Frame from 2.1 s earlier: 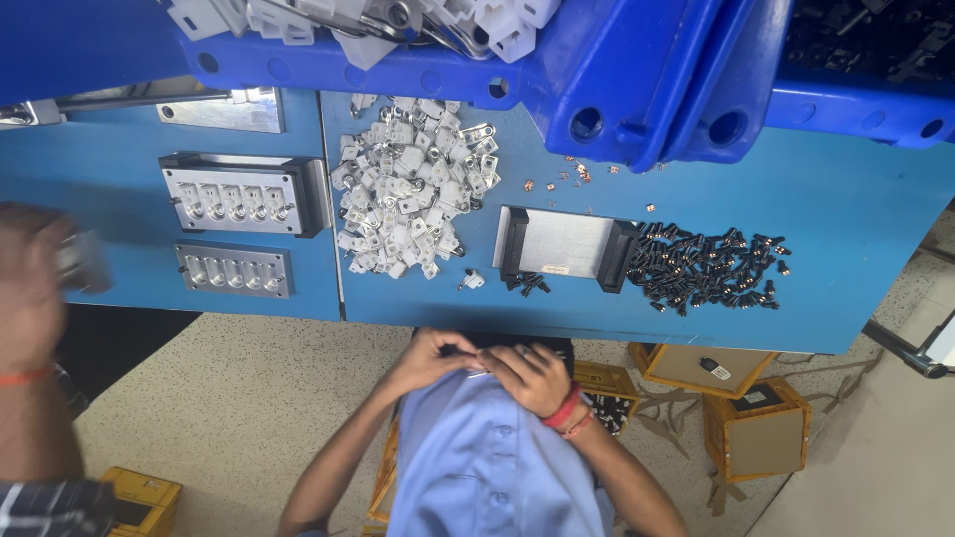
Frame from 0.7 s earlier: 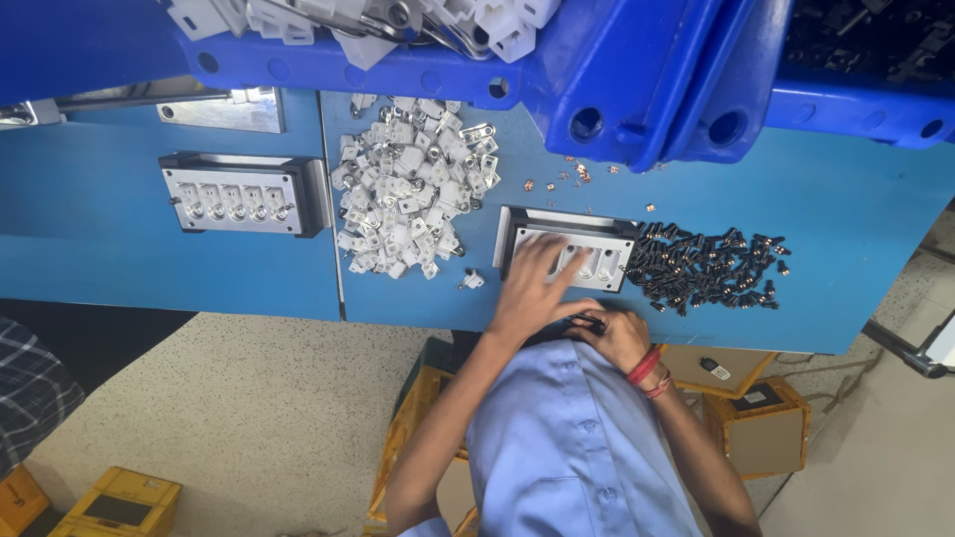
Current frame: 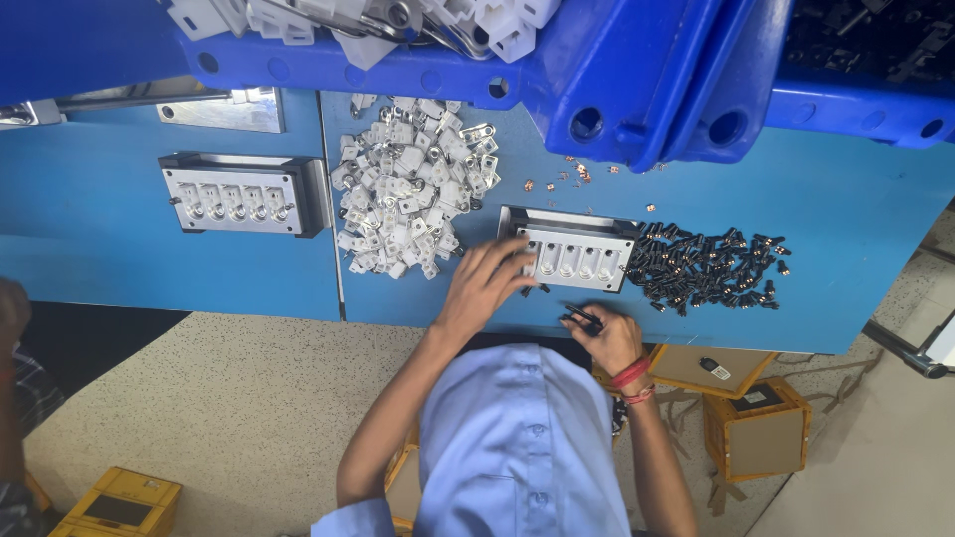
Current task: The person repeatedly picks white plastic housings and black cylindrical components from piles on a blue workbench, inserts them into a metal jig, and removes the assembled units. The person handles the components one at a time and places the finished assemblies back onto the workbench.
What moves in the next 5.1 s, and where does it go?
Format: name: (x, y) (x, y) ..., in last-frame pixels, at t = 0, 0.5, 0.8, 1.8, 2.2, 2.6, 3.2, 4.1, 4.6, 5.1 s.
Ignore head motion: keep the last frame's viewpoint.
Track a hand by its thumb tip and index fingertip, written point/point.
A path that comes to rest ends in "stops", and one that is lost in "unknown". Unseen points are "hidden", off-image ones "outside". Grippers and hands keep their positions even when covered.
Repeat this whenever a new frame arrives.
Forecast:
black tweezers: (585, 316) (583, 322) (571, 337) (553, 346) (603, 349) (680, 334) (590, 370) (566, 345) (583, 340) (601, 289)
white plastic housing: (430, 270) (449, 264) (460, 261) (528, 332) (549, 260) stops
white plastic housing: hidden hidden hidden (428, 268) (428, 268) (429, 269) (521, 338) (544, 331) (565, 324) (570, 260)
left hand: (530, 288)/(528, 258) (468, 255)/(431, 244) (471, 268)/(451, 259) (533, 346)/(542, 322) (555, 276)/(550, 249) (449, 283)/(438, 264) (540, 353)/(522, 333) (546, 343)/(554, 318) (506, 332)/(511, 296) (456, 281)/(447, 266)
right hand: (565, 324)/(578, 319) (564, 325)/(579, 321) (553, 341)/(565, 329) (554, 383)/(552, 370) (609, 372)/(613, 368) (671, 329)/(673, 317) (563, 374)/(571, 365) (572, 378)/(570, 372) (551, 340)/(567, 313) (582, 284)/(599, 260)

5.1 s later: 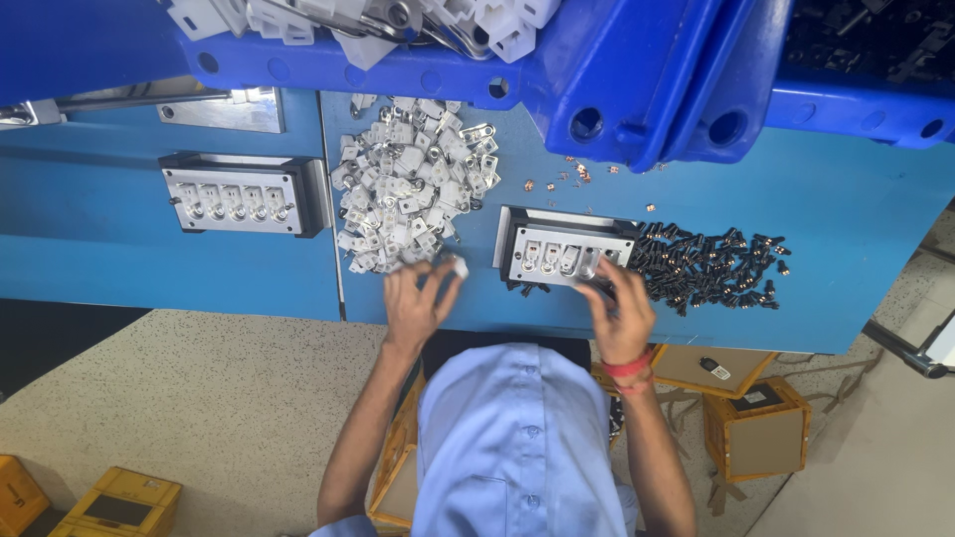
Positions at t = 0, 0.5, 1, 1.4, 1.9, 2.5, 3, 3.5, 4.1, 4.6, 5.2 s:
black tweezers: (603, 289) (655, 313) (633, 311) (632, 302) (602, 326) (605, 330) (499, 322) (496, 343) (539, 359) (569, 320) (603, 275)
white plastic housing: (458, 267) hidden hidden hidden (530, 323) (508, 312) (447, 322) (471, 325) (518, 339) (518, 320) (595, 261)
left hand: (457, 281)/(448, 266) (556, 304)/(559, 273) (574, 266)/(573, 260) (574, 264)/(580, 248) (543, 334)/(544, 310) (510, 327)/(516, 302) (457, 326)/(454, 305) (476, 332)/(478, 307) (523, 343)/(527, 320) (518, 341)/(526, 301) (414, 286)/(425, 263)
right hand: (583, 284)/(601, 260) (638, 301)/(647, 289) (617, 303)/(628, 293) (612, 293)/(629, 289) (583, 320)/(594, 308) (584, 325)/(585, 316) (488, 346)/(501, 319) (495, 347)/(495, 333) (563, 396)/(555, 387) (555, 359)/(555, 342) (577, 279)/(605, 252)

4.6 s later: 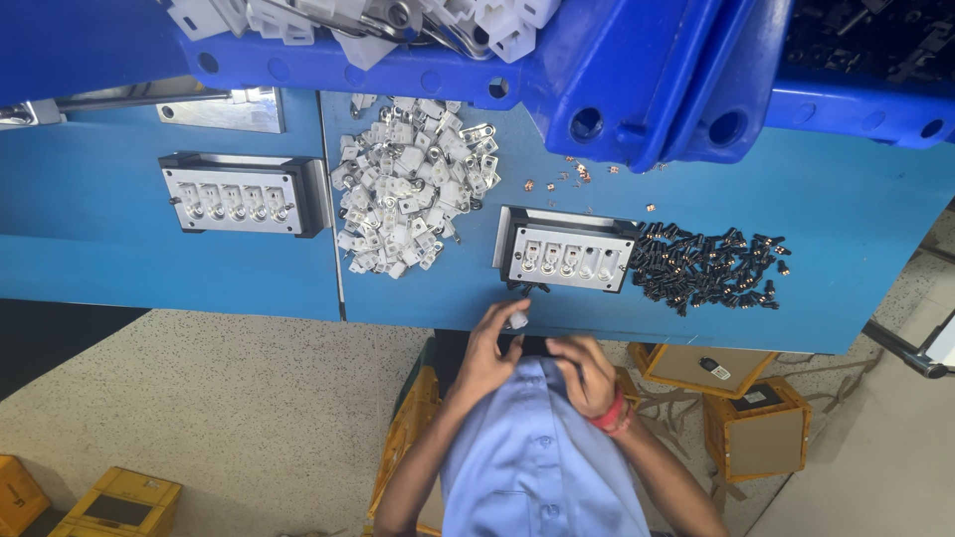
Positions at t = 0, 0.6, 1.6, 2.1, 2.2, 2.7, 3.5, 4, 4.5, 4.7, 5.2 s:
metal jig plate with five slots: (570, 260) (570, 260) (570, 260) (570, 260) (570, 260) (570, 260) (570, 260) (572, 257) (176, 243) (130, 205) (134, 202)
black tweezers: (569, 319) (603, 274) (626, 311) (616, 331) (615, 344) (582, 343) (619, 310) (644, 287) (633, 354) (599, 345) (626, 332)
white plastic housing: (518, 319) (594, 260) (597, 262) (595, 261) (592, 260) (592, 260) (592, 260) (593, 259) hidden hidden hidden
white plastic housing: hidden hidden (532, 310) (540, 323) (542, 326) (551, 340) (592, 350) (612, 262) hidden hidden hidden
left hand: (518, 340)/(526, 300) (414, 285)/(424, 262) (539, 320)/(541, 296) (588, 268)/(589, 252) (572, 295)/(585, 271) (553, 349)/(566, 327) (586, 399)/(587, 326) (565, 279)/(561, 265) (168, 261)/(166, 237) (116, 218)/(119, 193) (461, 308)/(456, 304)
right hand: (555, 358)/(554, 341) (577, 278)/(605, 251) (608, 305)/(623, 290) (598, 323)/(602, 310) (594, 337)/(599, 324) (582, 339)/(576, 328) (581, 359)/(597, 337) (602, 286)/(635, 257) (610, 338)/(621, 323) (576, 334)/(591, 315) (609, 324)/(618, 310)

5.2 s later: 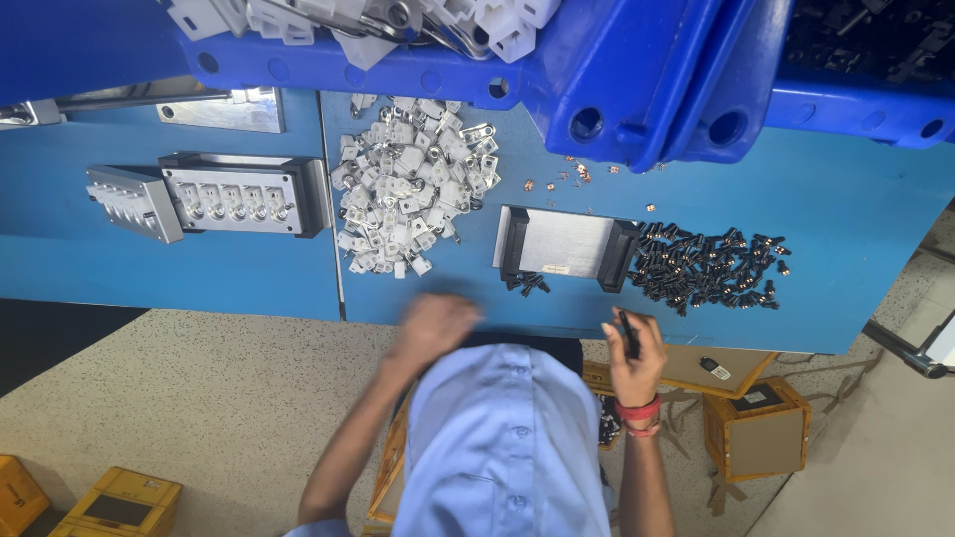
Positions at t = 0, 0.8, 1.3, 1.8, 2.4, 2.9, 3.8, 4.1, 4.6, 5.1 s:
black tweezers: (627, 334) (600, 355) (582, 370) (592, 314) (585, 213) (632, 338) (588, 315) (575, 308) (551, 195) (529, 364)
black cylindrical pin: hidden (539, 327) (558, 344) hidden hidden hidden hidden hidden hidden hidden
black cylindrical pin: hidden hidden hidden hidden hidden (503, 302) (543, 345) (556, 326) (580, 293) (580, 293)
left hand: (461, 309)/(456, 306) (543, 329)/(545, 317) (553, 343)/(551, 335) (548, 311)/(543, 289) (518, 305)/(522, 288) (489, 317)/(496, 295) (541, 347)/(546, 344) (515, 309)/(507, 296) (492, 307)/(492, 293) (500, 328)/(505, 325)
right hand: (609, 326)/(619, 312) (626, 269)/(628, 266) (563, 354)/(571, 346) (572, 327)/(590, 306) (601, 215)/(583, 207) (609, 329)/(618, 327) (547, 357)/(550, 342) (559, 314)/(565, 289) (542, 202)/(558, 190) (508, 354)/(520, 341)

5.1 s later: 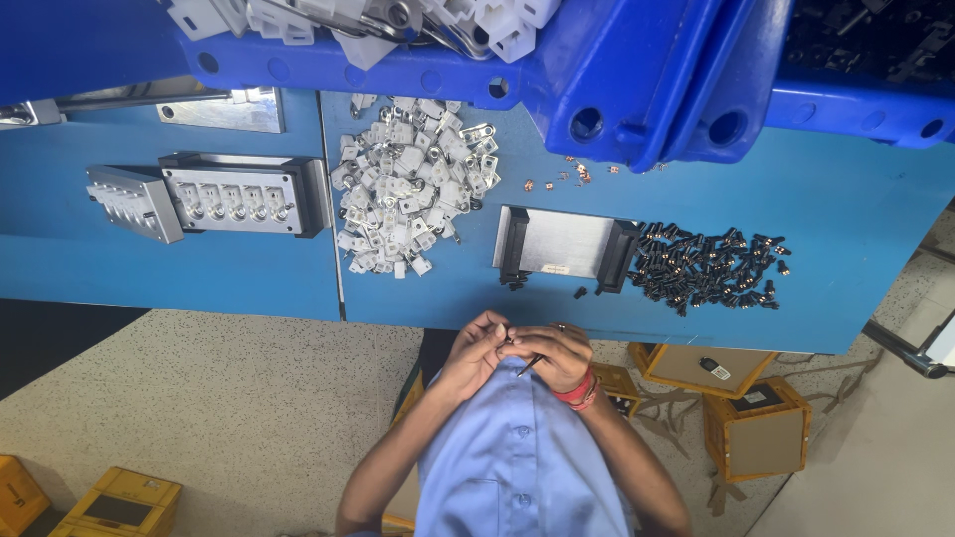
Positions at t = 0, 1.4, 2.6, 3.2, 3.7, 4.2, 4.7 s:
black tweezers: (530, 364) (546, 190) (511, 326) (552, 317) (561, 179) (558, 203) (536, 345)
black cylindrical pin: (506, 331) (568, 299) stops
black cylindrical pin: hidden hidden (499, 312) (530, 303) (556, 295) stops
black cylindrical pin: hidden hidden hidden hidden hidden (490, 313) (517, 339)
left hand: (500, 328)/(505, 325) (493, 307)/(491, 292) (496, 311)/(500, 306) (531, 320)/(525, 305) (507, 302)/(506, 290) (494, 320)/(490, 309) (510, 340)/(513, 332)
right hand: (509, 354)/(520, 342) (545, 200)/(546, 182) (511, 327)/(513, 312) (552, 330)/(552, 309) (562, 191)/(561, 171) (553, 213)/(558, 189) (515, 353)/(534, 339)

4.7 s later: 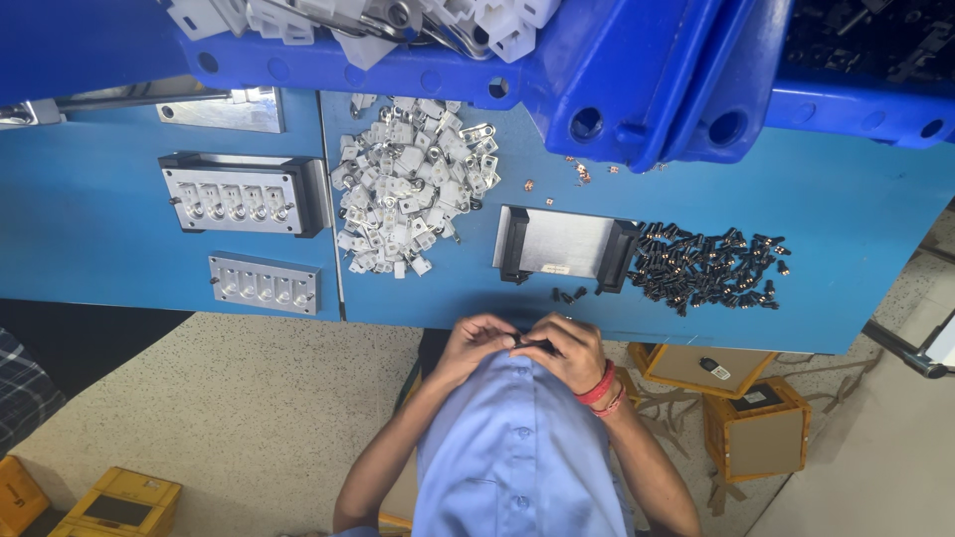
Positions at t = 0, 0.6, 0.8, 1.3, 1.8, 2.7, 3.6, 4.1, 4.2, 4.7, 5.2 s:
black tweezers: (536, 345) (554, 324) (571, 308) (551, 205) (551, 244) (551, 308) (558, 255) (568, 287) (570, 293) (578, 322) (536, 194)
black cylindrical pin: (516, 339) (531, 324) (537, 319) (549, 307) (549, 307) hidden hidden hidden hidden hidden hidden
black cylindrical pin: hidden hidden hidden (500, 288) (485, 316) hidden hidden hidden hidden hidden hidden
black cylindrical pin: hidden hidden hidden hidden hidden hidden (493, 328) (547, 350) (553, 351) hidden hidden
black cylindrical pin: hidden hidden hidden hidden hidden hidden hidden hidden hidden (514, 277) (494, 304)
left hand: (510, 340)/(512, 332) (534, 321)/(531, 300) (522, 293)/(520, 277) (497, 300)/(498, 285) (485, 318)/(489, 312) (520, 298)/(508, 285) (493, 330)/(497, 321) (546, 353)/(552, 346) (549, 356)/(556, 350) (520, 289)/(525, 272) (495, 312)/(489, 300)
right hand: (514, 353)/(533, 338) (536, 342)/(553, 317) (550, 308)/(564, 288) (542, 209)/(552, 197) (538, 261)/(542, 255) (547, 321)/(547, 297) (552, 257)/(549, 243) (553, 366)/(556, 349) (555, 368)/(557, 349) (562, 324)/(567, 303) (526, 198)/(529, 183)

